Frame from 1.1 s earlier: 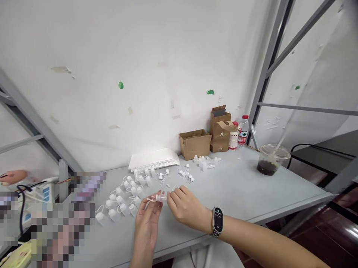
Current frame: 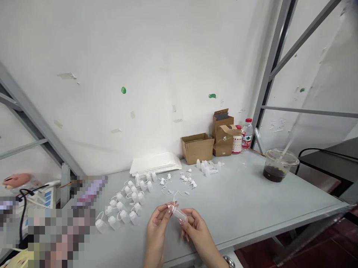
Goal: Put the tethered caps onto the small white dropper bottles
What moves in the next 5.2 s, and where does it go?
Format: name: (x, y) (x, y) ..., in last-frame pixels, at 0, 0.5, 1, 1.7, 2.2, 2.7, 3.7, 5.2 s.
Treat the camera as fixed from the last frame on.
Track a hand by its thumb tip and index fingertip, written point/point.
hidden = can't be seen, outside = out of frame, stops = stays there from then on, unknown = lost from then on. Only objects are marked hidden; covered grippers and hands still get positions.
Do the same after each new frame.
left hand: (172, 208)/(171, 206) (174, 208)/(172, 208) (171, 208)/(169, 208) (173, 210)/(172, 211) (176, 212)/(175, 209) (177, 218)/(179, 223) (162, 207)/(164, 202) (163, 207)/(169, 200)
right hand: (181, 216)/(179, 216) (184, 211)/(180, 214) (181, 218)/(180, 215) (185, 209)/(180, 225) (187, 210)/(182, 223) (190, 208)/(188, 223) (185, 216)/(184, 225) (185, 214)/(183, 224)

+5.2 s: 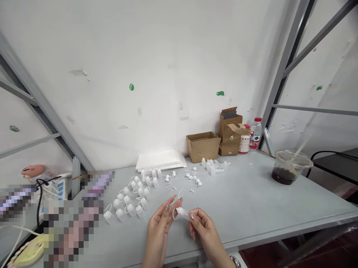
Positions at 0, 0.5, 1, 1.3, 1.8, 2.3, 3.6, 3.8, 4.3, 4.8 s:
small dropper bottle with tethered cap: (183, 214) (168, 208) (156, 193) stops
small translucent dropper bottle: hidden hidden hidden hidden (210, 169) (205, 202) (190, 218) (189, 218) (191, 217) (189, 214)
thin white tether strap: (180, 193) (180, 193) (180, 193) (180, 193) (179, 194) (180, 193) (183, 203) (182, 204) (182, 203) (177, 200)
left hand: (169, 203)/(175, 196) (154, 213)/(154, 202) (138, 218)/(141, 205) (154, 213)/(155, 202) (180, 204)/(179, 198) (179, 194)/(179, 198) (187, 207)/(185, 198) (184, 204)/(186, 198) (189, 206)/(189, 202) (185, 201)/(190, 203)
right hand: (190, 212)/(188, 220) (169, 215)/(171, 212) (154, 198)/(158, 193) (193, 172)/(195, 168) (209, 169)/(211, 171) (203, 207)/(201, 205) (189, 220)/(185, 224) (190, 220)/(185, 225) (191, 218)/(189, 223) (189, 218)/(187, 217)

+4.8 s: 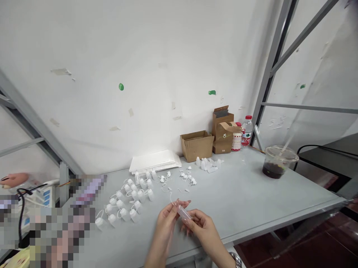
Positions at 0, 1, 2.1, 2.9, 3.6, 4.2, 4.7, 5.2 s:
thin white tether strap: (172, 201) (168, 207) (175, 201) (174, 202) (177, 197) (183, 199) (180, 205) (178, 206)
left hand: (180, 201)/(184, 203) (183, 206)/(186, 206) (182, 205)/(190, 208) (186, 206)/(190, 202) (181, 202)/(188, 201) (186, 209)/(191, 202) (183, 206)/(188, 202) (183, 206)/(186, 204)
right hand: (184, 218)/(182, 217) (184, 220)/(182, 220) (186, 218)/(184, 222) (192, 211)/(183, 219) (188, 214)/(182, 218) (188, 215)/(186, 226) (186, 218)/(182, 222) (186, 219)/(182, 223)

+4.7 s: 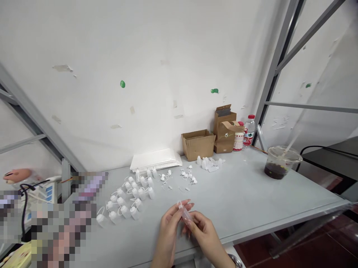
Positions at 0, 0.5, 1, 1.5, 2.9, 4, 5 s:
thin white tether strap: (180, 204) (179, 204) (188, 210) (191, 207) (190, 213) hidden hidden
left hand: (183, 205)/(189, 201) (183, 205)/(186, 203) (186, 208)/(192, 209) (189, 207)/(192, 203) (187, 207)/(192, 208) stops
right hand: (186, 217)/(182, 221) (186, 218)/(183, 222) (190, 216)/(187, 228) (188, 218)/(184, 217) (187, 220)/(184, 229) (190, 215)/(184, 225) (189, 216)/(186, 230)

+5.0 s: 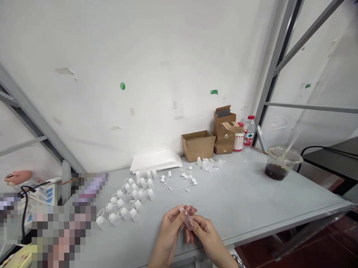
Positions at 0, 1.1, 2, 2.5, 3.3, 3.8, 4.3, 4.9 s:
left hand: (186, 207)/(191, 208) (181, 211)/(188, 204) (182, 212)/(186, 207) (185, 212)/(187, 208) (186, 212)/(190, 199) (181, 209)/(189, 203) (183, 213)/(187, 207) (187, 215)/(189, 209)
right hand: (188, 218)/(185, 232) (191, 214)/(187, 228) (190, 216)/(183, 224) (188, 217)/(184, 226) (192, 213)/(190, 227) (192, 215)/(190, 228) (192, 217)/(184, 225) (191, 217)/(188, 229)

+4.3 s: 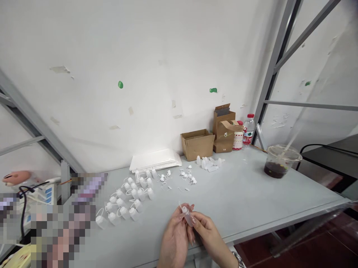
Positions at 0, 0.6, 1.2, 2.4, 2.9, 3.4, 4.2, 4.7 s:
small translucent dropper bottle: (187, 216) (187, 216) (186, 216) (169, 207) (170, 212) (183, 212) (182, 214) (182, 216)
thin white tether strap: (181, 205) (180, 203) (179, 203) (178, 206) (180, 201) (181, 196) stops
small white bottle cap: hidden hidden hidden (195, 182) (193, 182) (183, 201) (182, 204) (183, 208)
left hand: (183, 212)/(186, 206) (187, 214)/(189, 208) (190, 214)/(190, 209) (175, 208)/(176, 199) (174, 211)/(175, 203) (183, 217)/(181, 205) (182, 217)/(179, 201) (181, 217)/(167, 196)
right hand: (191, 216)/(184, 224) (190, 216)/(187, 227) (189, 217)/(187, 228) (192, 199)/(187, 209) (195, 183)/(192, 184) (185, 201)/(183, 200) (183, 206)/(181, 207) (185, 210)/(182, 205)

